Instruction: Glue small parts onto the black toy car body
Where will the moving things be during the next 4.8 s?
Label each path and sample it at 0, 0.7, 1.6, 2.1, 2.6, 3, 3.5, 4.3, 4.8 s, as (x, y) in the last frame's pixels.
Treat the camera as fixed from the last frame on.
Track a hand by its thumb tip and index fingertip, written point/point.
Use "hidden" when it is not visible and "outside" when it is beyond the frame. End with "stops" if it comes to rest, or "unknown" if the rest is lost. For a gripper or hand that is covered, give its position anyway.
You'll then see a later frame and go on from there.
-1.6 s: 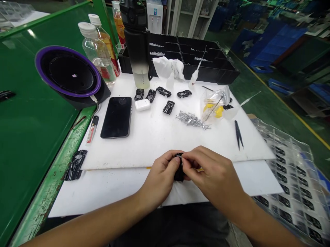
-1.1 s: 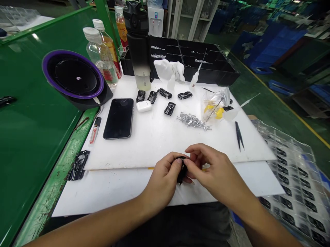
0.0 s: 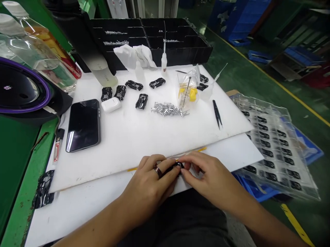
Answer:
white glue bottle with long nozzle: (207, 93) (207, 93) (207, 93) (215, 88) (225, 117) (238, 156) (258, 136) (237, 165) (232, 166)
left hand: (174, 176)/(182, 167) (171, 174)/(178, 169) (171, 171)/(174, 174) (173, 172)/(178, 173) (175, 174)/(179, 170) stops
right hand: (184, 170)/(176, 164) (181, 174)/(179, 172) (229, 89)/(233, 91) (213, 86)/(212, 89) unknown

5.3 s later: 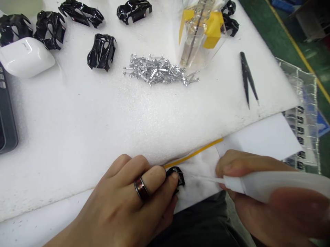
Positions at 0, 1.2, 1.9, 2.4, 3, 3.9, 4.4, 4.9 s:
white glue bottle with long nozzle: (281, 189) hidden (286, 188) outside (239, 31) (236, 36) stops
thin metal rod: (195, 34) (195, 34) (195, 34) (195, 34) (195, 34) (208, 108) (215, 150) (207, 153)
left hand: (166, 188)/(177, 178) (167, 188)/(176, 178) (169, 188)/(177, 177) (173, 187)/(177, 186) (169, 186)/(171, 193) (173, 192)/(172, 190) (177, 189)/(174, 186) (175, 185)/(174, 183)

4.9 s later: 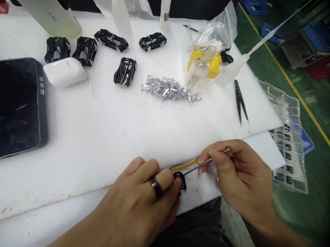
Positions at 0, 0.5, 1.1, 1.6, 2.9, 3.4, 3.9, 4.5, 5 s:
thin metal rod: (207, 162) (207, 167) (206, 167) (304, 40) (155, 89) stops
black tweezers: (240, 102) (240, 102) (240, 102) (240, 102) (240, 102) (253, 121) (272, 152) (237, 170) (242, 173)
left hand: (179, 188)/(178, 186) (176, 190)/(180, 184) (179, 192)/(182, 185) (174, 190)/(177, 193) (178, 200)/(168, 196) (177, 196)/(168, 192) (178, 195)/(174, 192) (179, 194)/(174, 194) (177, 196)/(171, 198)

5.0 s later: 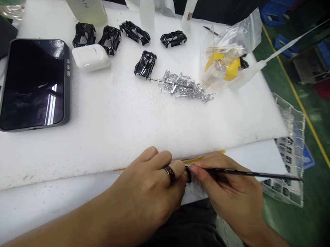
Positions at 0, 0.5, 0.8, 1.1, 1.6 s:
black tweezers: (246, 174) (247, 175) (248, 183) (253, 189) (273, 168)
left hand: (184, 187)/(177, 189) (186, 185)/(182, 185) (185, 185)/(182, 185) (185, 184)/(182, 184) (183, 185)/(185, 180)
right hand: (194, 165)/(195, 171) (197, 173)/(201, 181) (196, 176)/(200, 185) (196, 178)/(200, 188) (242, 175)/(244, 178)

